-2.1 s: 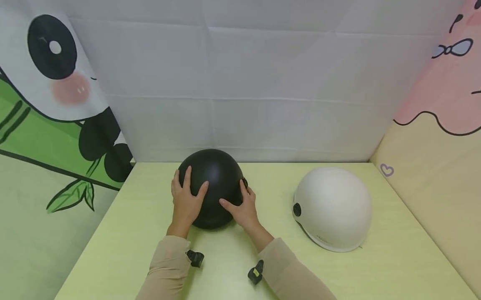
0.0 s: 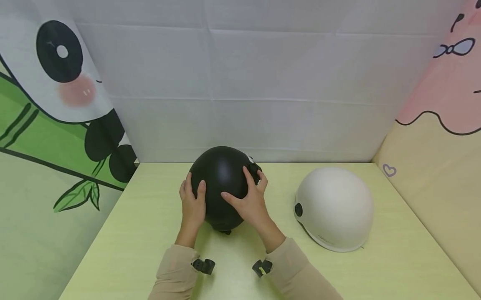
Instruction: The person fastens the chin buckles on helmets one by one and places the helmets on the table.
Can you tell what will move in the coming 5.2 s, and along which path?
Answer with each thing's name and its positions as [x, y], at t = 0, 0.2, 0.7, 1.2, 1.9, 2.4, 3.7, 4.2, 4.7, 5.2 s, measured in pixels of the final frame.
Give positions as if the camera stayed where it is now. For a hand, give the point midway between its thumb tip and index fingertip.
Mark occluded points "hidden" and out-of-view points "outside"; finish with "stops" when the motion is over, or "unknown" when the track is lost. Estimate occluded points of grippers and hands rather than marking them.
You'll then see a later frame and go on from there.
left hand: [190, 176] [191, 177] [191, 178] [195, 174] [217, 162] unknown
right hand: [227, 179] [228, 178] [228, 177] [230, 176] [237, 177] [235, 179] [226, 183] [227, 184] [226, 186] [228, 189]

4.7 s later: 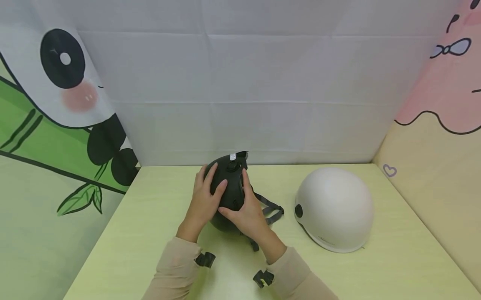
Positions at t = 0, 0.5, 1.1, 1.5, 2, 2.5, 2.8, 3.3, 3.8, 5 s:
left hand: [215, 172] [222, 171] [217, 170] [207, 173] [200, 178] [193, 183] [191, 185] [189, 186] [187, 185] [192, 182]
right hand: [225, 188] [227, 191] [230, 197] [222, 208] [217, 213] [210, 218] [210, 220] [214, 217] [217, 216] [241, 214]

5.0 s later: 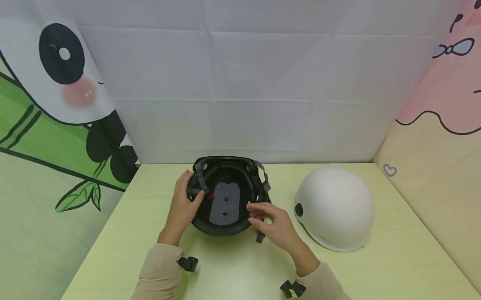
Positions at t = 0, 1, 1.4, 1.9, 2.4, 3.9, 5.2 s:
left hand: [192, 181] [196, 188] [198, 192] [201, 195] [203, 193] [200, 195] [199, 194]
right hand: [241, 213] [256, 213] [259, 216] [259, 219] [259, 221] [259, 223] [257, 224]

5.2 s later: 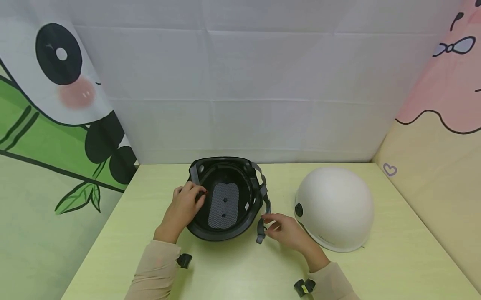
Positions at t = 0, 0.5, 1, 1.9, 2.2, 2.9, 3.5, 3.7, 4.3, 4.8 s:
left hand: [199, 194] [198, 196] [199, 194] [196, 185] [197, 182] [203, 186] [207, 185] stops
right hand: [257, 224] [257, 225] [258, 223] [258, 224] [257, 229] [256, 235] [259, 232] [260, 232] [261, 224] [264, 215]

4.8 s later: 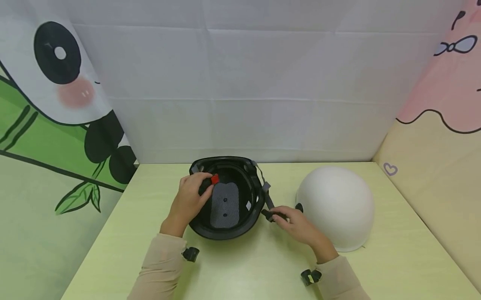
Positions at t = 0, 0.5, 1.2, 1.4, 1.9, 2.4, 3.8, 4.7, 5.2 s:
left hand: [206, 181] [209, 181] [212, 182] [212, 183] [213, 183] [212, 185] [216, 189] [219, 191] [216, 194]
right hand: [264, 214] [266, 202] [263, 197] [261, 199] [261, 197] [253, 187] [227, 187] [225, 189] [223, 193]

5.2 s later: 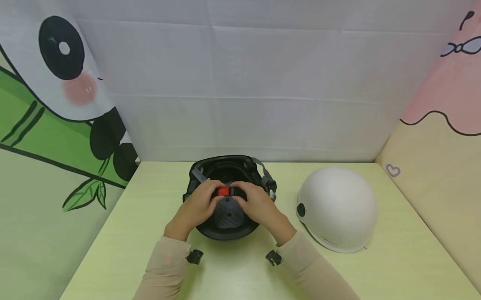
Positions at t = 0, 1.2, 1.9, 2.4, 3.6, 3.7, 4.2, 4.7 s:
left hand: [218, 193] [187, 183] [185, 185] [183, 188] [190, 180] [191, 180] [187, 178] [181, 185]
right hand: [225, 192] [215, 204] [204, 221] [199, 232] [197, 237] [198, 237] [200, 239] [201, 242]

